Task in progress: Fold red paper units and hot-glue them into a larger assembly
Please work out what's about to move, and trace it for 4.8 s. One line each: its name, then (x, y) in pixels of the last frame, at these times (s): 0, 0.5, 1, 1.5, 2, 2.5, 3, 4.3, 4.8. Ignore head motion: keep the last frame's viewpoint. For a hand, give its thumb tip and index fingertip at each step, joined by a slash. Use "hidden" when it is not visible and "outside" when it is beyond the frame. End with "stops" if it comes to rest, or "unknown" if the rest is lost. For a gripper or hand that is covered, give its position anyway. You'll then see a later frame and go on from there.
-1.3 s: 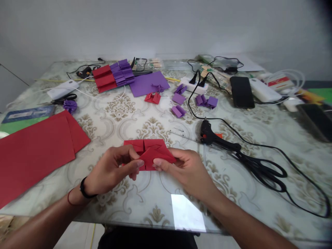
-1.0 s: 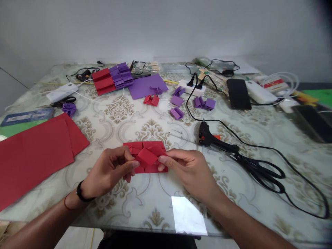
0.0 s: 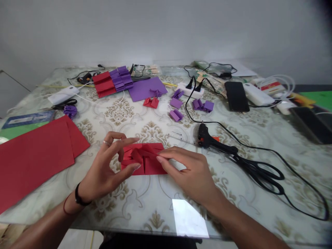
folded red paper unit: (141, 158) (142, 164) (147, 164) (146, 169) (146, 165) (147, 158) (146, 159) (144, 159) (145, 166)
left hand: (135, 160)/(139, 142) (134, 160)/(139, 163) (133, 167)/(139, 162) (135, 165)/(146, 162) (137, 172)/(143, 167) (138, 163)/(135, 164) (136, 161)/(127, 156) (141, 166)/(143, 143) (140, 172)/(139, 172)
right hand: (160, 156)/(156, 161) (163, 168)/(142, 162) (162, 166)/(154, 170) (155, 176)/(151, 172) (158, 169)/(159, 168) (157, 165)/(161, 164) (156, 161)/(162, 163) (153, 165)/(154, 166) (153, 170)/(155, 162)

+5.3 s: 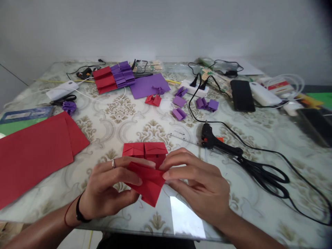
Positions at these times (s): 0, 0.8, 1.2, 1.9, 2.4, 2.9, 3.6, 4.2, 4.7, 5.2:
folded red paper unit: (149, 183) (149, 193) (146, 193) (146, 169) (145, 164) (150, 160) (149, 164) (156, 165) (155, 171) (153, 166)
left hand: (143, 186)/(147, 186) (142, 198)/(158, 188) (143, 197)/(151, 190) (144, 176)/(138, 175) (141, 166)/(131, 163) (146, 163)/(145, 158) (145, 156)/(144, 167) (146, 166)/(146, 177) (150, 172)/(149, 182) (147, 169)/(145, 180)
right hand: (162, 176)/(159, 181) (156, 188)/(156, 181) (154, 190)/(155, 184) (161, 172)/(161, 174) (155, 165)/(155, 171) (153, 163)/(154, 169) (152, 163)/(159, 176) (151, 171)/(151, 167) (149, 173)/(152, 181) (147, 171)/(152, 178)

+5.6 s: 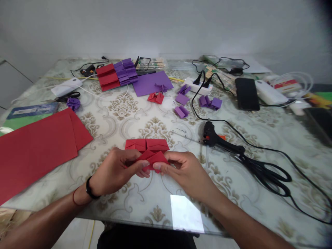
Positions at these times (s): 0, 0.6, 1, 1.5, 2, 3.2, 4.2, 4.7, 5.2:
folded red paper unit: (153, 160) (152, 153) (151, 160) (151, 163) (152, 169) (155, 169) (151, 159) (157, 158) (166, 149)
left hand: (149, 161)/(146, 173) (149, 158)/(146, 154) (149, 168)/(153, 153) (146, 158)/(142, 155) (146, 161)/(144, 156) (150, 168)/(150, 171) (142, 159)/(148, 159) (142, 157)/(155, 150) (160, 147)/(158, 144)
right hand: (150, 164)/(159, 172) (156, 158)/(154, 146) (163, 158)/(158, 162) (158, 170)/(158, 153) (158, 176)/(156, 163) (157, 167)/(153, 160) (157, 166)/(151, 170) (158, 164)/(160, 154) (169, 150)/(171, 153)

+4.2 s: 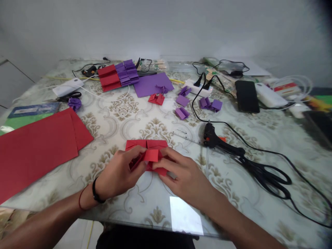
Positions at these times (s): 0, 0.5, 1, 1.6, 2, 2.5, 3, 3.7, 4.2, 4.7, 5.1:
folded red paper unit: (152, 160) (158, 159) (167, 150) (164, 152) (172, 164) (163, 162) (159, 158) (160, 161) (159, 162) (157, 170) (158, 168)
left hand: (143, 160)/(149, 160) (143, 158)/(156, 150) (160, 148)/(159, 145) (154, 145)/(161, 140) (159, 159)/(174, 155) (156, 158)/(161, 157) (154, 154)/(155, 152) (153, 154)/(152, 159) (158, 161)/(148, 167) (159, 163)/(153, 169) (158, 162)/(155, 168)
right hand: (158, 167)/(152, 171) (158, 164)/(161, 155) (170, 151)/(172, 154) (172, 142)/(171, 139) (180, 153)/(175, 148) (171, 157)/(164, 155) (163, 155)/(163, 149) (166, 153)/(167, 158) (163, 153)/(160, 153) (161, 158)/(160, 163) (160, 159)/(158, 161)

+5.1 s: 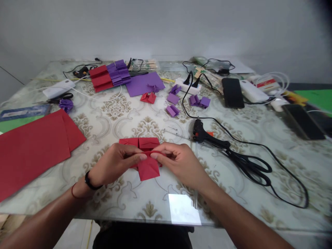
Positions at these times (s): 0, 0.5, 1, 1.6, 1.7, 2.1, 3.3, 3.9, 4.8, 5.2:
folded red paper unit: (148, 163) (144, 154) (144, 147) (148, 157) (148, 157) (148, 154) (149, 153) (145, 152) (148, 154) (149, 157)
left hand: (147, 157)/(146, 164) (142, 149)/(135, 143) (140, 144)/(135, 137) (147, 156)/(146, 154) (143, 155)/(146, 152) (139, 153)/(144, 149) (140, 153)/(151, 147) (147, 156)/(147, 144) (140, 156)/(148, 144) (145, 158)/(149, 147)
right hand: (149, 154)/(148, 157) (149, 156)/(149, 148) (153, 155)/(147, 146) (155, 156)/(150, 151) (153, 157)/(149, 145) (149, 157)/(150, 149) (156, 146)/(154, 142) (151, 153)/(151, 149) (161, 156)/(148, 147) (153, 151)/(151, 147)

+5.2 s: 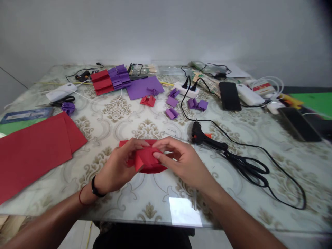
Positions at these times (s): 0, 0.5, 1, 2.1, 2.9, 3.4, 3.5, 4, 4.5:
folded red paper unit: (148, 158) (149, 155) (148, 155) (147, 169) (145, 154) (146, 163) (146, 162) (145, 166) (146, 171)
left hand: (145, 159)/(148, 149) (145, 151)/(143, 158) (142, 149)/(141, 157) (148, 164)/(146, 170) (142, 146)/(140, 151) (150, 158)/(144, 164) (149, 156)/(144, 163) (147, 158)/(131, 165) (147, 157)/(126, 167)
right hand: (153, 153)/(151, 149) (153, 149)/(153, 145) (154, 147)/(153, 148) (150, 159)/(150, 165) (147, 159)/(150, 154) (147, 156)/(160, 165) (148, 155)/(159, 165) (148, 154)/(156, 168) (148, 156)/(150, 164)

